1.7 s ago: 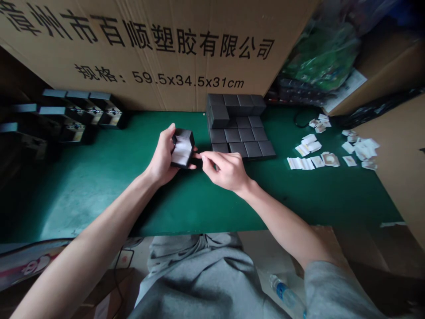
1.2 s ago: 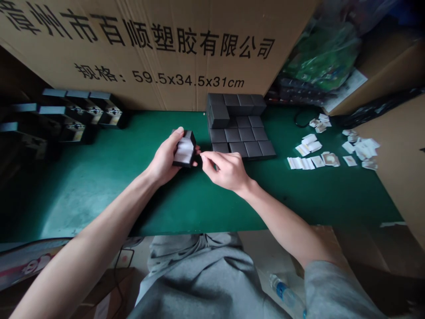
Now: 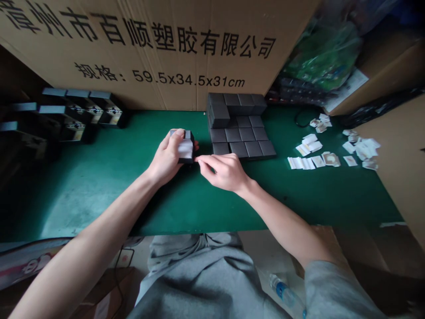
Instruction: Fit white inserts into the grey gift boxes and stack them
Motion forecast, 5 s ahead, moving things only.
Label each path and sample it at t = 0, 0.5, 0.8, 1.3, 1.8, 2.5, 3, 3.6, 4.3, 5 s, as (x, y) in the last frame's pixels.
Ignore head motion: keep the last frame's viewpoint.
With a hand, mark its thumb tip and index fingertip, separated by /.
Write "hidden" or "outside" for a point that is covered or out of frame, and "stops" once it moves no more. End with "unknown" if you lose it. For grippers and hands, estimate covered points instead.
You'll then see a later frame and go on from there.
grey gift box: (185, 147) (186, 146) (186, 147) (191, 150) (192, 152) (194, 152) (194, 151) (196, 154) (196, 155) (194, 147)
left hand: (185, 127)/(187, 136) (186, 128)/(186, 134) (188, 130)/(190, 135) (194, 133)/(196, 141) (195, 135)/(197, 140) (198, 139)/(200, 144) (197, 139)/(200, 142) (199, 143)/(203, 144) (198, 145)/(203, 145) (203, 149)/(200, 138)
right hand: (202, 161)/(197, 163) (202, 161)/(198, 165) (200, 161)/(196, 161) (194, 168)/(184, 143) (194, 166)/(185, 158) (197, 162)/(191, 153) (199, 160)/(192, 144) (193, 163)/(193, 140) (193, 166)/(192, 141) (200, 156)/(200, 140)

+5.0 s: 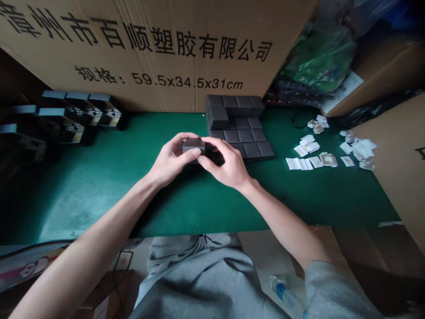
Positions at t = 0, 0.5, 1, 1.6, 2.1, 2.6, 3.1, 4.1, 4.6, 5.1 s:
grey gift box: (193, 149) (194, 148) (195, 148) (198, 151) (202, 149) (237, 125) (242, 123) (233, 117) stops
left hand: (202, 150)/(199, 140) (201, 150)/(200, 138) (201, 153)/(201, 139) (206, 167)/(202, 140) (210, 161)/(204, 138) (206, 153)/(203, 140) (206, 154)/(203, 161) (213, 168)/(217, 154) (216, 165)/(215, 148) (219, 166)/(208, 136)
right hand: (199, 157)/(199, 142) (200, 156)/(202, 142) (199, 157)/(202, 143) (202, 155)/(206, 145) (207, 147)/(207, 141) (246, 123)/(244, 111) (247, 120)/(250, 112) (237, 128)/(234, 113) (243, 119)/(238, 115) (283, 110)/(269, 109)

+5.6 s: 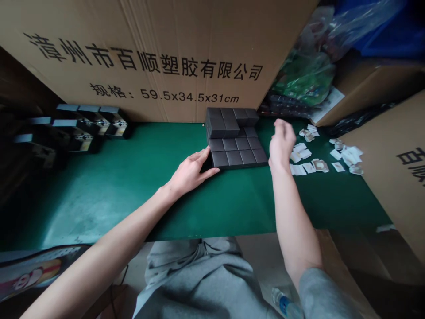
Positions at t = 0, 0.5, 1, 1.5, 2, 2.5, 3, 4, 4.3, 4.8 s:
grey gift box: (36, 152) (36, 152) (36, 152) (29, 156) (55, 158) (183, 142) (181, 143) (189, 149) (189, 150) (192, 155)
white insert: (293, 170) (293, 170) (293, 170) (293, 170) (293, 170) (293, 170) (266, 162) (202, 141) (200, 142) (190, 152)
left hand: (218, 170)/(209, 146) (215, 164)/(206, 144) (206, 155)/(206, 147) (188, 143)/(175, 164) (187, 145)/(186, 167) (169, 127)/(193, 142) (166, 125)/(194, 140) (175, 132)/(201, 146) (176, 131)/(201, 148) (182, 134)/(201, 153)

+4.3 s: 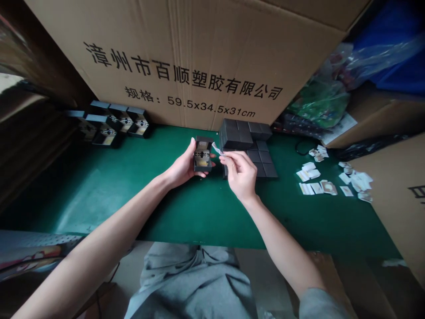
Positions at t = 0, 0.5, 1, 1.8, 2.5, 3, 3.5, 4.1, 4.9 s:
grey gift box: (203, 155) (206, 160) (209, 163) (207, 164) (207, 163) (207, 164) (206, 162) (207, 165) (206, 162)
white insert: (217, 150) (207, 158) (209, 160) (208, 159) stops
left hand: (195, 136)/(215, 155) (201, 140)/(215, 160) (209, 154)/(217, 160) (213, 167)/(212, 161) (210, 169)/(212, 160) (212, 170)/(211, 163) (211, 170)/(209, 162) (211, 176)/(211, 166) (211, 171)/(213, 162)
right hand: (228, 159)/(222, 157) (218, 168)/(209, 163) (216, 169)/(203, 165) (220, 170)/(207, 167) (221, 169)/(209, 169) (217, 170)/(206, 168) (209, 172)/(204, 168) (208, 172)/(202, 165) (209, 170)/(206, 159)

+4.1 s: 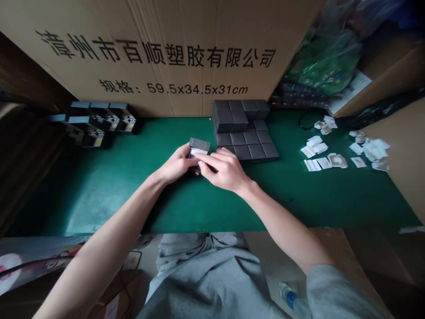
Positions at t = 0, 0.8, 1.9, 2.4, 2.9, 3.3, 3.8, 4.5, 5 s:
grey gift box: (198, 154) (197, 151) (207, 162) (207, 151) stops
white insert: (198, 152) (197, 151) (204, 160) hidden hidden hidden hidden hidden hidden
left hand: (205, 165)/(203, 155) (204, 160)/(206, 150) (215, 169)/(213, 159) (202, 155)/(206, 142) stops
right hand: (201, 162)/(193, 155) (201, 159)/(197, 147) (212, 153)/(200, 135) (218, 149)/(202, 137) (216, 149)/(205, 142) (219, 147)/(208, 144) (218, 150)/(203, 136) (219, 151)/(205, 138) (218, 149)/(205, 133)

